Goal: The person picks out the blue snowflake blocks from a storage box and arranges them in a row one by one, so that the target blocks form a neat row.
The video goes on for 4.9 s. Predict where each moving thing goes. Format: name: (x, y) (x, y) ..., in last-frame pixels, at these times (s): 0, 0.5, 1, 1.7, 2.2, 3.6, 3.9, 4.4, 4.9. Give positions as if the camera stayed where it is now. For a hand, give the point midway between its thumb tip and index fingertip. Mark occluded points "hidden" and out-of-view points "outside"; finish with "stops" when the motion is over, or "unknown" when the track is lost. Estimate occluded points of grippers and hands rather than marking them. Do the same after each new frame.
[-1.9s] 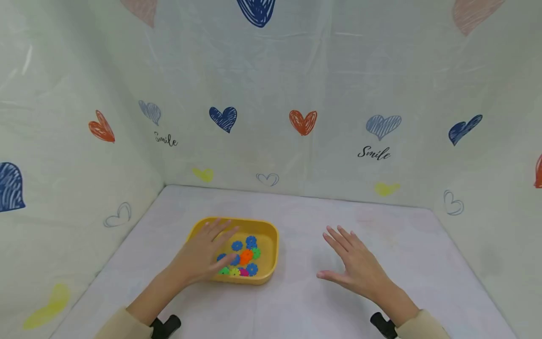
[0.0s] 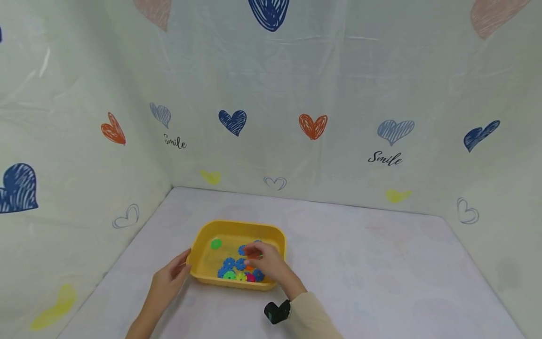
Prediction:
blue snowflake block: (240, 264) (240, 264) (240, 264) (242, 263) (245, 261) (297, 245) (300, 252) (301, 258) (300, 260)
right hand: (239, 258) (233, 264) (235, 268) (237, 267) (241, 263) (297, 245) (302, 253) (303, 260) (302, 263)

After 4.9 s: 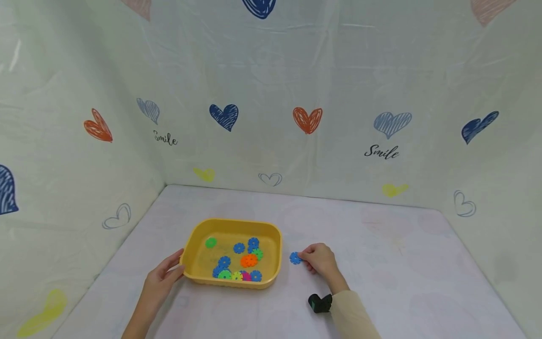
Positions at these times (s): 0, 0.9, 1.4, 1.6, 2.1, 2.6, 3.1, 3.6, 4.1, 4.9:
right hand: (298, 260) (298, 261) (298, 257) (299, 251) (284, 242) (253, 251) (226, 264) (217, 274) (221, 273) (222, 275)

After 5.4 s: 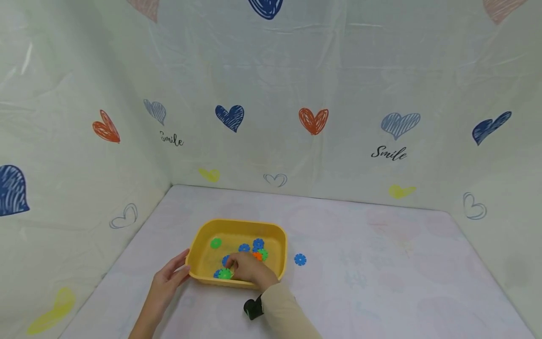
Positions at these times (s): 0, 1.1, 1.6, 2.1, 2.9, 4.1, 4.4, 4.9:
blue snowflake block: hidden (225, 273) (226, 270) (245, 255) (291, 247) (313, 260) stops
right hand: (225, 278) (220, 278) (223, 267) (244, 251) (291, 243) (314, 257) stops

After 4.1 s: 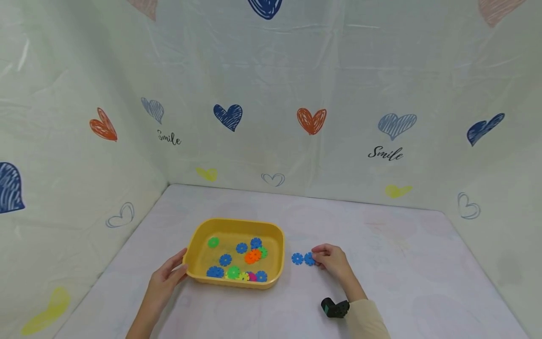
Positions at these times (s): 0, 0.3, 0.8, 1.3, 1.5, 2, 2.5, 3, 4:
right hand: (311, 256) (312, 258) (312, 260) (313, 261) (312, 261) (312, 262) (312, 260) (304, 246) (226, 268)

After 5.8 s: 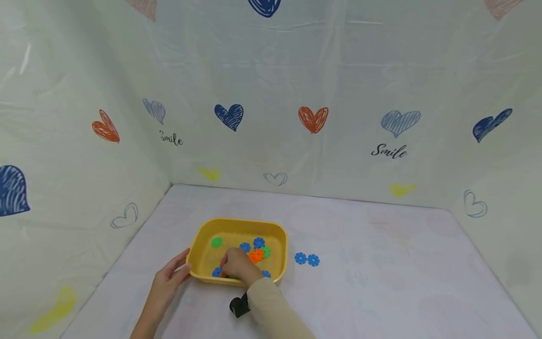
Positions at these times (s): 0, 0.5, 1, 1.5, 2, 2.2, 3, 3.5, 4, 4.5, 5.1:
blue snowflake block: (219, 272) (224, 269) (233, 265) (252, 257) (288, 255) (300, 255) (321, 263) (324, 261) stops
right hand: (216, 276) (222, 272) (233, 264) (253, 258) (290, 254) (302, 255) (324, 265) (328, 262) stops

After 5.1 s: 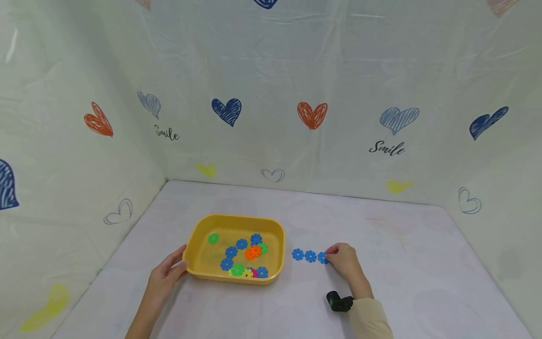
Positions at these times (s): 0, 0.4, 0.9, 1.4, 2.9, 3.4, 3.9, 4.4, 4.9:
right hand: (326, 258) (327, 259) (326, 258) (322, 245) (227, 264) (222, 268) stops

